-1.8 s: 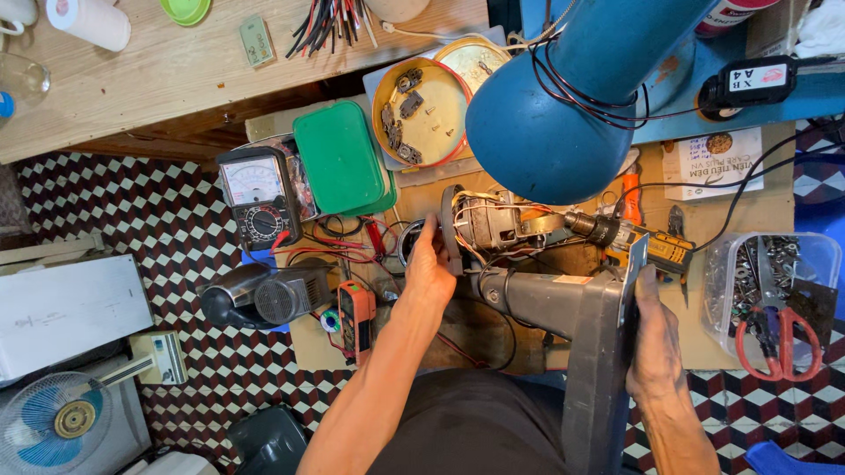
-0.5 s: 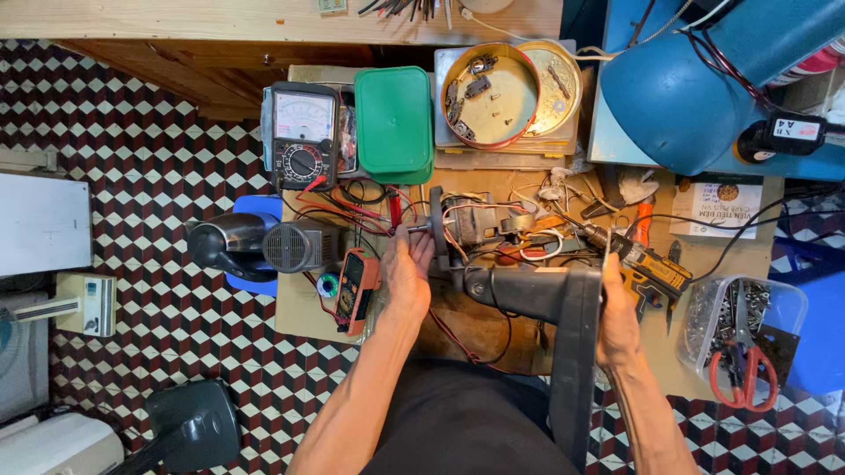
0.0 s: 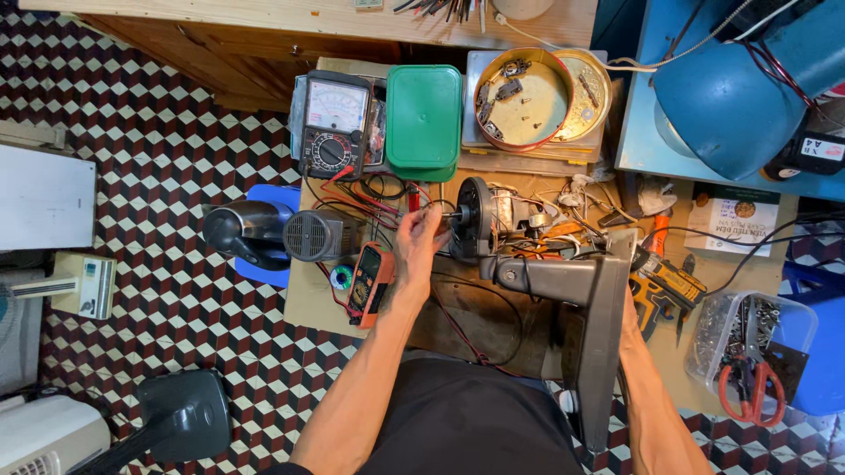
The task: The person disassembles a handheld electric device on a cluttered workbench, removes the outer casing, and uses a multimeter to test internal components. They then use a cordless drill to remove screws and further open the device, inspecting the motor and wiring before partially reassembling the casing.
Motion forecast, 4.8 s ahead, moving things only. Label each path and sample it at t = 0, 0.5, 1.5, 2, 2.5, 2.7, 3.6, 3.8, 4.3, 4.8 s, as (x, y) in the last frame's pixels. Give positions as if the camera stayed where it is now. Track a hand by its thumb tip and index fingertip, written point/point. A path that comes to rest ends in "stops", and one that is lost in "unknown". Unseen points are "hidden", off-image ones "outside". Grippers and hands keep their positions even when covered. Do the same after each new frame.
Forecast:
grey wall fan body with exposed motor: (544, 274) (543, 277) (539, 281) (535, 288) (534, 284) (534, 284) (533, 286) (533, 285) (532, 287) (524, 296)
left hand: (432, 211)/(430, 213) (430, 212)/(425, 214) (428, 211)/(423, 233) (433, 217)/(422, 238) (433, 212)/(423, 239) (427, 211)/(422, 240) (423, 209)/(421, 238) (417, 196)/(414, 245) (430, 220)/(427, 218) (426, 221)/(438, 219)
right hand: (614, 265)/(588, 260) (611, 267)/(588, 262) (609, 276)/(585, 272) (608, 279)/(578, 280) (606, 277)/(575, 281) (606, 276)/(576, 281) (607, 275)/(573, 276) (592, 283)/(576, 279) (611, 276)/(573, 279) (618, 279)/(587, 288)

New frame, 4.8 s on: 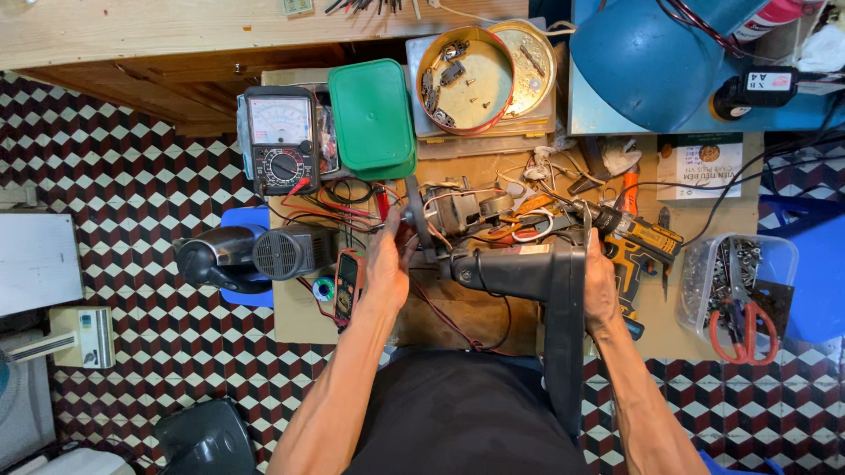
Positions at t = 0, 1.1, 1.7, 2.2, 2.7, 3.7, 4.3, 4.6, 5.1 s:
grey wall fan body with exposed motor: (502, 272) (446, 301) (471, 304) (482, 310) (457, 272) (451, 263) (479, 294) (480, 317) (480, 318)
left hand: (393, 214)/(406, 210) (355, 235)/(380, 222) (367, 222)/(401, 217) (376, 226)/(415, 214) (357, 214)/(389, 204) (350, 217)/(376, 206) (383, 248)/(407, 241) (388, 273)/(403, 273) (390, 273)/(406, 275)
right hand: (589, 239)/(563, 252) (533, 340)/(513, 328) (587, 322)/(531, 312) (602, 334)/(547, 310) (448, 360)/(453, 350) (455, 318)/(501, 281) (527, 325)/(574, 290) (528, 334)/(566, 295) (525, 334)/(563, 295)

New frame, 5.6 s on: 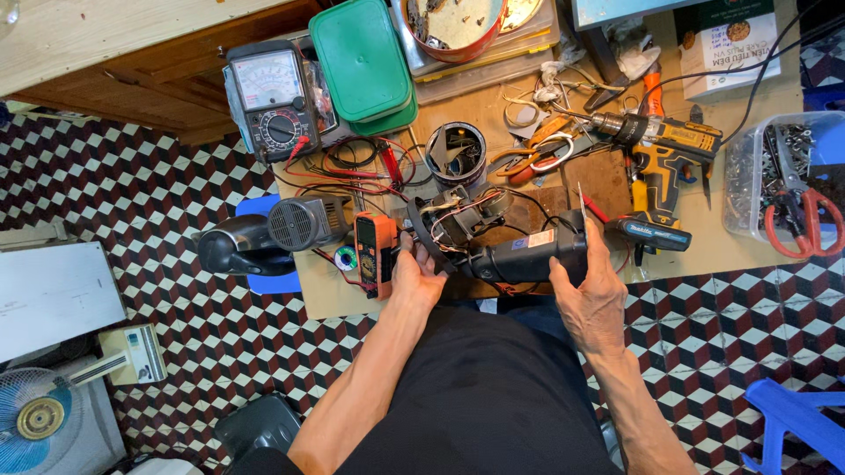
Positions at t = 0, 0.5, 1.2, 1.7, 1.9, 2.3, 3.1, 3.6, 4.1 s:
grey wall fan body with exposed motor: (504, 259) (505, 256) (525, 251) (525, 259) (529, 254) stops
left hand: (405, 236)/(419, 232) (406, 234)/(422, 231) (425, 249)/(428, 247) (428, 253)/(431, 259) (431, 260)/(432, 260) (420, 245)/(437, 269) (435, 247)/(437, 258) (420, 239)/(439, 262) (432, 256)/(435, 251)
right hand: (554, 264)/(590, 220) (555, 259)/(588, 213) (569, 243)/(594, 206) (577, 282)/(598, 256) (586, 276)/(607, 254) (584, 273)/(607, 249) stops

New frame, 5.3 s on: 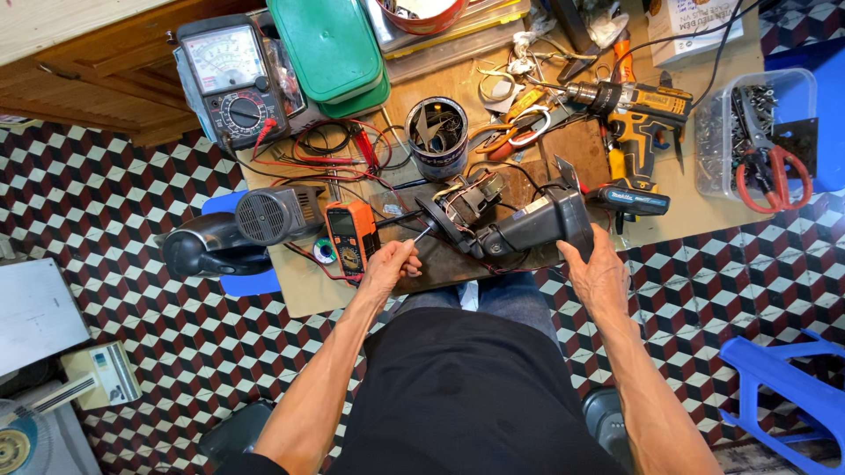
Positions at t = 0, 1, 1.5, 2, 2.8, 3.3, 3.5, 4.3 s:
grey wall fan body with exposed motor: (512, 235) (518, 229) (519, 230) (518, 235) (507, 233) (487, 213) stops
left hand: (409, 242)/(415, 255) (420, 241)/(415, 243) (420, 244)/(418, 248) (417, 247)/(419, 258) (414, 237)/(417, 242) (400, 254)/(410, 248) (454, 259)/(433, 248) (465, 229)/(448, 223)
right hand: (562, 244)/(589, 225) (440, 231)/(458, 219) (440, 234)/(450, 224) (437, 238)/(446, 227) (595, 266)/(612, 250) (644, 199)/(646, 178) (624, 182)/(627, 159) (529, 243)/(535, 205)

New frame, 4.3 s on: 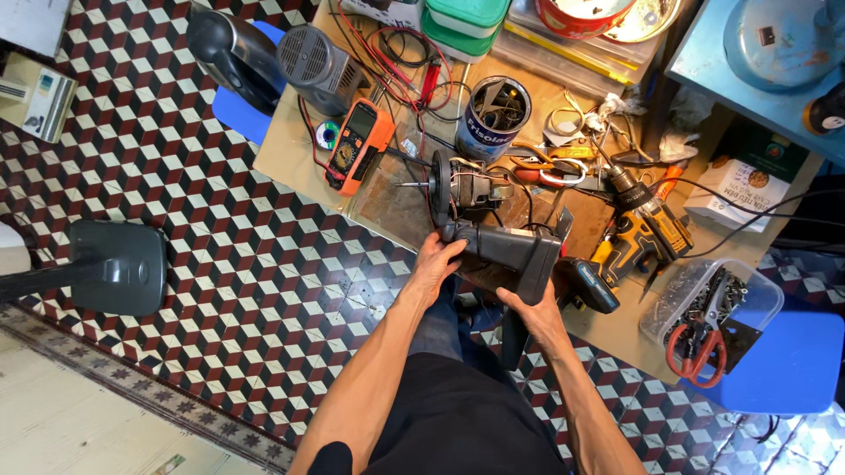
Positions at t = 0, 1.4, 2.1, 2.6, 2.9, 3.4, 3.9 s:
grey wall fan body with exposed motor: (491, 244) (497, 233) (448, 264) (471, 254) (474, 247) (468, 232) (466, 230)
left hand: (463, 242)/(451, 228) (482, 253)/(493, 258) (434, 241)/(468, 240) (452, 230)/(493, 263) (396, 227)/(418, 244) (429, 248)/(422, 235) (432, 242)/(414, 217)
right hand: (502, 292)/(528, 269) (517, 284)/(545, 274) (524, 331)/(546, 291) (513, 231)/(498, 228) (511, 246)/(503, 237) (491, 260)/(492, 250) (471, 296)/(467, 289)

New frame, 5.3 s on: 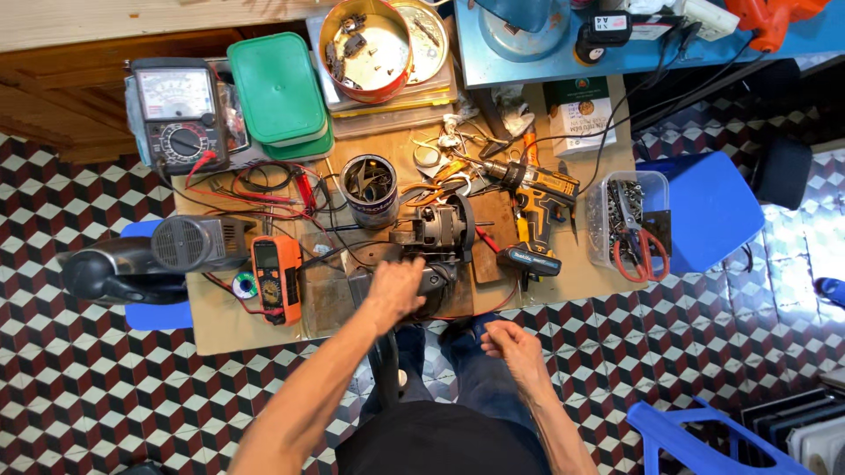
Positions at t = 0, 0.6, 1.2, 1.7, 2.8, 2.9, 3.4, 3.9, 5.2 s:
yellow and black cordless drill: (541, 194) (530, 203) (607, 248) (561, 335) (530, 298) (532, 299) (512, 268) (538, 258) (534, 345)
left hand: (424, 303)/(411, 271) (431, 288)/(414, 256) (437, 289)/(432, 273) (429, 284)/(411, 269) (460, 271)/(433, 262) (461, 272)/(433, 262) (464, 277)/(440, 262) (468, 278)/(444, 261) (430, 263)/(406, 256)
right hand: (495, 325)/(486, 327) (513, 226)/(520, 229) (570, 272)/(567, 263) (531, 337)/(533, 327) (507, 313)/(512, 308) (507, 312)/(511, 306) (495, 290)/(506, 267) (510, 277)/(518, 266) (510, 337)/(506, 325)

